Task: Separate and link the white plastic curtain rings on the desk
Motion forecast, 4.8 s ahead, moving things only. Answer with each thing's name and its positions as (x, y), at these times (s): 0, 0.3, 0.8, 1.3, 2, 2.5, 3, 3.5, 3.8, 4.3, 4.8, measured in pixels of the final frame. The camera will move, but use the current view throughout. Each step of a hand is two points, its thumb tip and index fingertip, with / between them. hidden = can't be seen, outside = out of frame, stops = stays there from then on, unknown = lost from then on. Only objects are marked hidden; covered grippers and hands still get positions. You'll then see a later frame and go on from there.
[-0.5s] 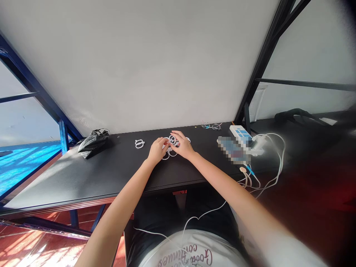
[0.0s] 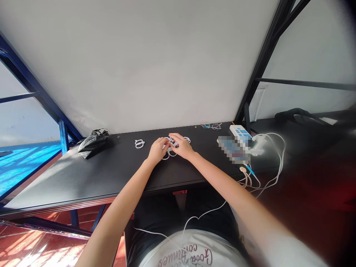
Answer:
white plastic curtain ring: hidden hidden (172, 140) (172, 140) (172, 140) (173, 140) (158, 133) (145, 141) stops
left hand: (169, 143)/(170, 143) (169, 143)/(171, 142) (170, 140)/(171, 141) (170, 140)/(170, 142) (169, 140)/(170, 142) (169, 140)/(170, 141) (156, 135)/(155, 138) (144, 144)/(143, 146) (146, 142)/(145, 142) (167, 143)/(166, 145) (168, 143)/(168, 144)
right hand: (172, 144)/(167, 136) (172, 144)/(168, 135) (171, 140)/(172, 133) (171, 140)/(172, 134) (171, 140)/(172, 134) (171, 140)/(172, 133) (174, 138)/(176, 134) (177, 143)/(176, 140) (178, 143)/(176, 141) (180, 143)/(176, 142) (180, 139)/(177, 138)

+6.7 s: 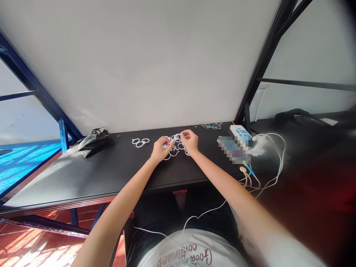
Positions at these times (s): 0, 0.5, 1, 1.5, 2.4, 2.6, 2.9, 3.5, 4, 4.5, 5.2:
right hand: (182, 134)/(182, 134) (181, 135)/(181, 135) (182, 134)/(182, 134) (179, 133)/(182, 134) (176, 139)/(177, 137) (176, 139)/(178, 137) (176, 139)/(177, 137) (173, 145)/(171, 140) (173, 141)/(175, 141) (172, 140)/(174, 142) (174, 136)/(175, 139)

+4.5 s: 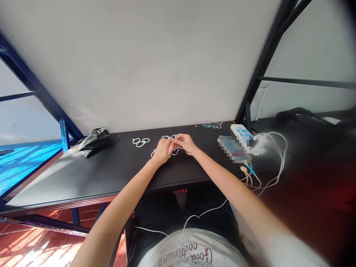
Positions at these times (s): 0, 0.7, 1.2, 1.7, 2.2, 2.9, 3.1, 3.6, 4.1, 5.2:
left hand: (172, 143)/(172, 148) (170, 141)/(169, 146) (158, 137)/(157, 142) (154, 141)/(155, 141) (154, 143)/(155, 142) (154, 144)/(155, 143) (153, 144)/(155, 143) (151, 145)/(154, 143) (156, 142)/(156, 141) (163, 143)/(163, 144)
right hand: (172, 140)/(175, 142) (174, 135)/(175, 138) (183, 138)/(183, 136) (183, 140)/(183, 139) (183, 140)/(182, 139) (186, 140)/(184, 140) (187, 140)/(183, 139) (188, 141)/(184, 140) (188, 141)/(184, 140) (187, 138)/(184, 136)

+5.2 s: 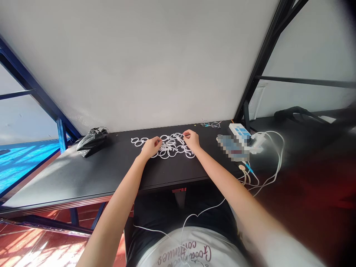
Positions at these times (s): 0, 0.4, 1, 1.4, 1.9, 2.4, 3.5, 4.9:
right hand: (185, 138)/(183, 135) (182, 136)/(183, 133) (183, 138)/(182, 136) (182, 139)/(181, 137) (182, 139)/(180, 137) (182, 139)/(180, 138) (182, 139)/(180, 138) (182, 129)/(183, 132)

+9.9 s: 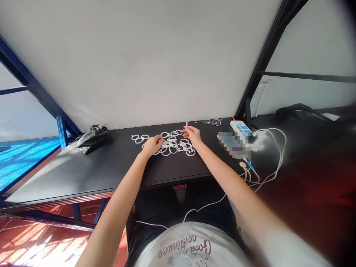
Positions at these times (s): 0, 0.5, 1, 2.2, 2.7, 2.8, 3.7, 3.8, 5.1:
white plastic curtain ring: (187, 125) (182, 126) (180, 126) (175, 132) (176, 130) (176, 130) (172, 132) (171, 133) (173, 134)
right hand: (186, 127)/(184, 127) (181, 129)/(182, 130) (179, 131)/(183, 128) (178, 131)/(180, 133) (179, 130)/(181, 131) (179, 130)/(181, 131) (175, 133)/(177, 133) stops

